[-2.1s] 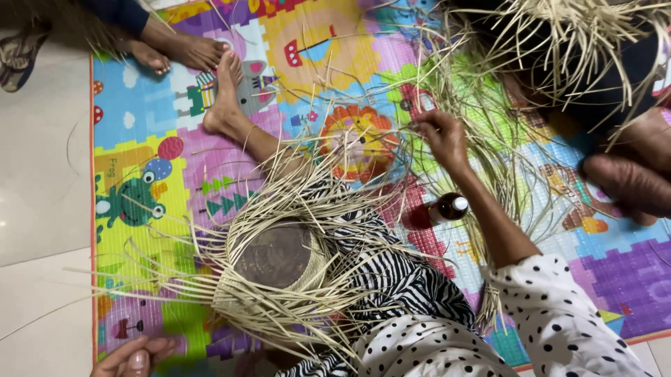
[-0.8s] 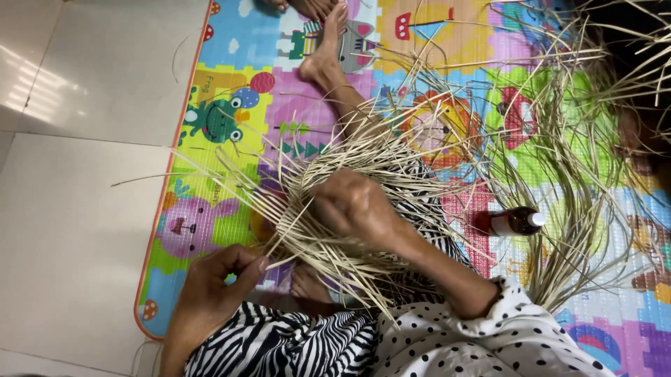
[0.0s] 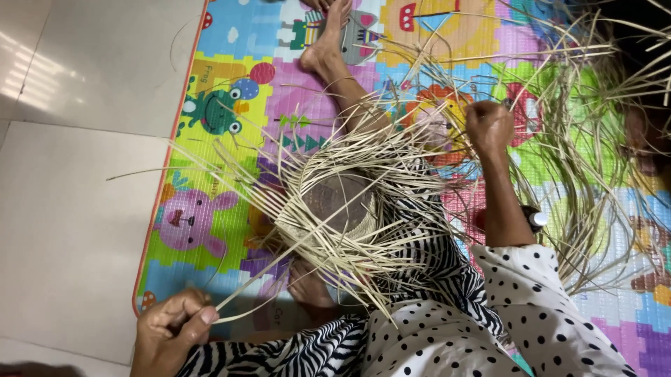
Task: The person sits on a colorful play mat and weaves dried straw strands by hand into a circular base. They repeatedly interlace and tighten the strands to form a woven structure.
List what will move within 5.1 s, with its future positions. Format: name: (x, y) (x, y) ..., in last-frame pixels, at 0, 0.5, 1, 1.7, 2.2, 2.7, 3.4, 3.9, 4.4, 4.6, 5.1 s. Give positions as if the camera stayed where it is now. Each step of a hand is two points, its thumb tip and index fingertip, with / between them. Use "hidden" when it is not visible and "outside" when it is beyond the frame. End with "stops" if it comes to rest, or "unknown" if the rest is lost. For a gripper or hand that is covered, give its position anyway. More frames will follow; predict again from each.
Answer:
single dried straw strand: (330, 218) (384, 198) (269, 177) (186, 192) (284, 204) (271, 227) (266, 217) (267, 225) (237, 257) (234, 260) (245, 235)
left hand: (213, 309)/(198, 335) (234, 309)/(252, 302) (240, 228)/(237, 202) outside (12, 341)/(13, 335) (244, 212)/(242, 200) (254, 222)/(253, 216) (258, 237)/(257, 232) (192, 306)/(191, 304) (187, 310)/(185, 309) (215, 257)/(212, 243)
right hand: (476, 108)/(469, 109) (549, 78)/(564, 85) (329, 128)/(343, 129) (347, 141)/(347, 138) (518, 96)/(512, 86) (283, 206)/(269, 200) (277, 219)/(275, 216) (279, 218)/(279, 210) (272, 221)/(270, 212) stops

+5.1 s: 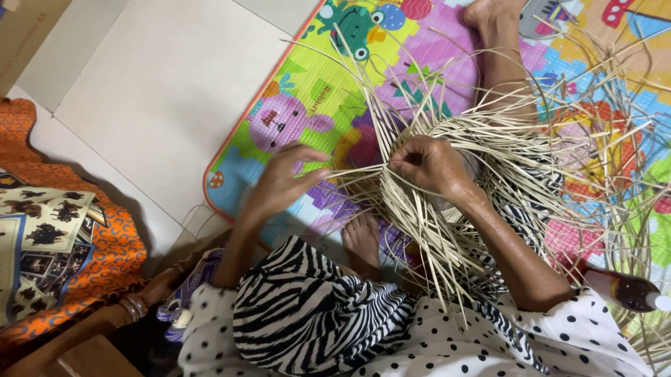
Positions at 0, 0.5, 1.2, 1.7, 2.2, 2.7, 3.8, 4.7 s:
left hand: (325, 177)/(327, 162) (376, 163)/(380, 160) (378, 160)/(379, 145) (381, 157)/(378, 140) (384, 158)/(375, 141) (388, 158)/(379, 140) (384, 158)/(381, 147) (381, 162)/(377, 147)
right hand: (390, 169)/(394, 163) (388, 166)/(393, 159) (445, 136)/(447, 128) (418, 190)/(412, 186) (413, 181)/(411, 172) (412, 183)/(409, 177) (398, 167)/(397, 162) (396, 171)/(392, 168)

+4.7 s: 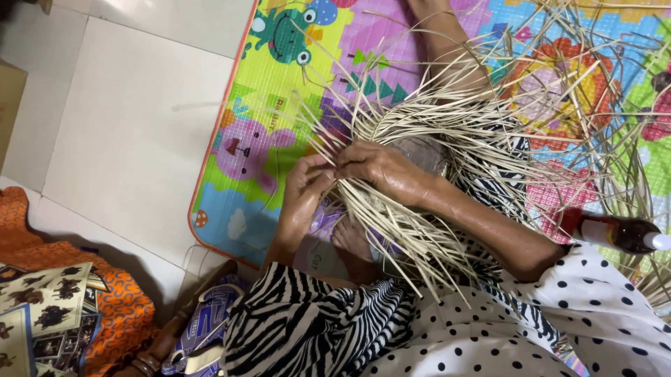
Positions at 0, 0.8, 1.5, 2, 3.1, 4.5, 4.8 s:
left hand: (333, 174)/(327, 159) (337, 172)/(336, 168) (335, 173)/(338, 174) (334, 172)/(335, 170) (345, 167)/(343, 170) (351, 161)/(348, 169) (352, 163)/(342, 179)
right hand: (345, 183)/(341, 180) (336, 172)/(341, 155) (343, 173)/(343, 170) (334, 169)/(338, 160) (364, 153)/(372, 147) (470, 223)/(471, 232) (509, 227)/(509, 237)

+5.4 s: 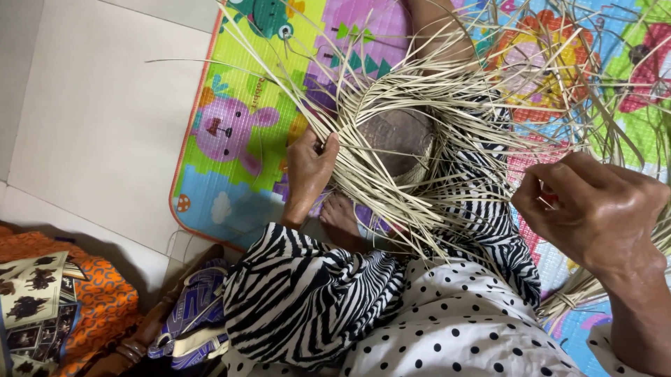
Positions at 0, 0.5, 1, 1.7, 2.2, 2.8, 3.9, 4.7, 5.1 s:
partly woven straw basket on a round form: (390, 145) (387, 144) (392, 141) (391, 144) (391, 147) (386, 147) (414, 149) (390, 138) (393, 121)
left hand: (333, 138)/(330, 142) (326, 130)/(316, 157) (336, 129)/(320, 157) (336, 133)/(335, 142) (335, 132)/(333, 147) (327, 128)/(329, 157) (366, 139)/(352, 136) (349, 144)/(337, 142) (332, 116)/(318, 103)
right hand: (536, 164)/(534, 184) (547, 176)/(538, 195) (527, 204)/(527, 199) (432, 241)/(438, 241) (573, 239)/(561, 230) (347, 166)/(355, 145) (511, 265)/(519, 268) outside/(666, 201) outside

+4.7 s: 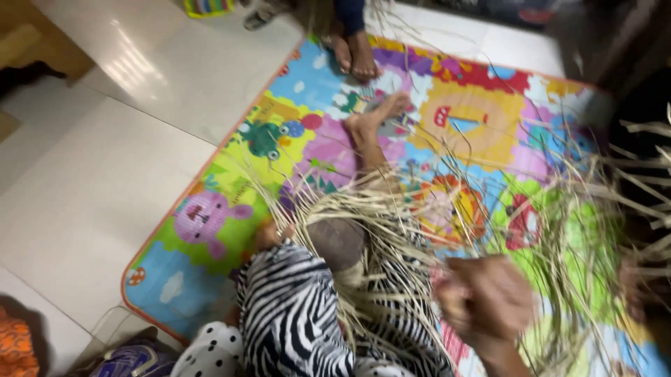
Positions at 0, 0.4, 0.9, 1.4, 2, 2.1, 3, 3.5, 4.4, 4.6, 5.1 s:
partly woven straw basket on a round form: (335, 246) (333, 230) (310, 214) (287, 225) (314, 237) (310, 236) (306, 236) (307, 238) (305, 227) (303, 225) (308, 230)
left hand: (302, 245)/(293, 243) (289, 219)/(280, 209) (283, 221)/(277, 207) (273, 224)/(272, 233) (289, 220)/(269, 218) (285, 220)/(280, 220) (283, 223)/(284, 222) (291, 225)/(289, 221) (287, 226)/(284, 226) stops
right hand: (460, 270)/(439, 272) (244, 90)/(250, 104) (136, 246)/(131, 242) (279, 199)/(276, 193) (309, 286)/(301, 275) (306, 286)/(305, 279) (290, 221)/(286, 212) (284, 195)/(288, 198) (309, 233)/(307, 230) (326, 235)/(321, 226) (281, 228)/(278, 226)

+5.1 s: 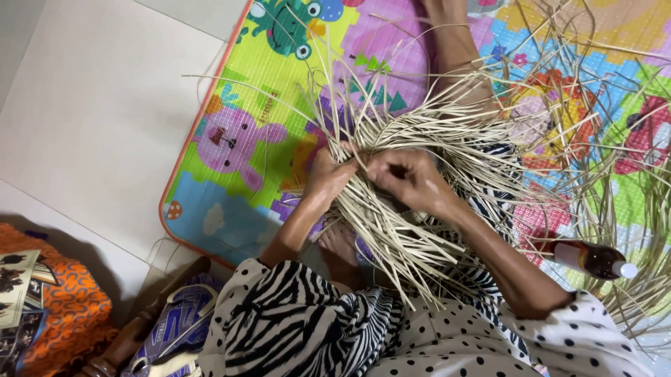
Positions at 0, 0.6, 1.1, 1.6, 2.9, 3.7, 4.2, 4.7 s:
partly woven straw basket on a round form: (398, 176) (395, 183) (391, 181) (383, 179) (396, 176) (395, 170) stops
left hand: (365, 162)/(358, 165) (336, 175)/(338, 173) (327, 175)/(332, 177) (325, 179)/(329, 174) (331, 172)/(324, 159) (333, 172)/(324, 156) (333, 171)/(324, 150) (333, 167)/(333, 161)
right hand: (368, 178)/(363, 176) (250, 263)/(239, 264) (271, 243)/(254, 238) (365, 147)/(365, 138) (353, 190)/(350, 183) (331, 179)/(336, 176) (335, 172)/(331, 166) (335, 177)/(338, 172)

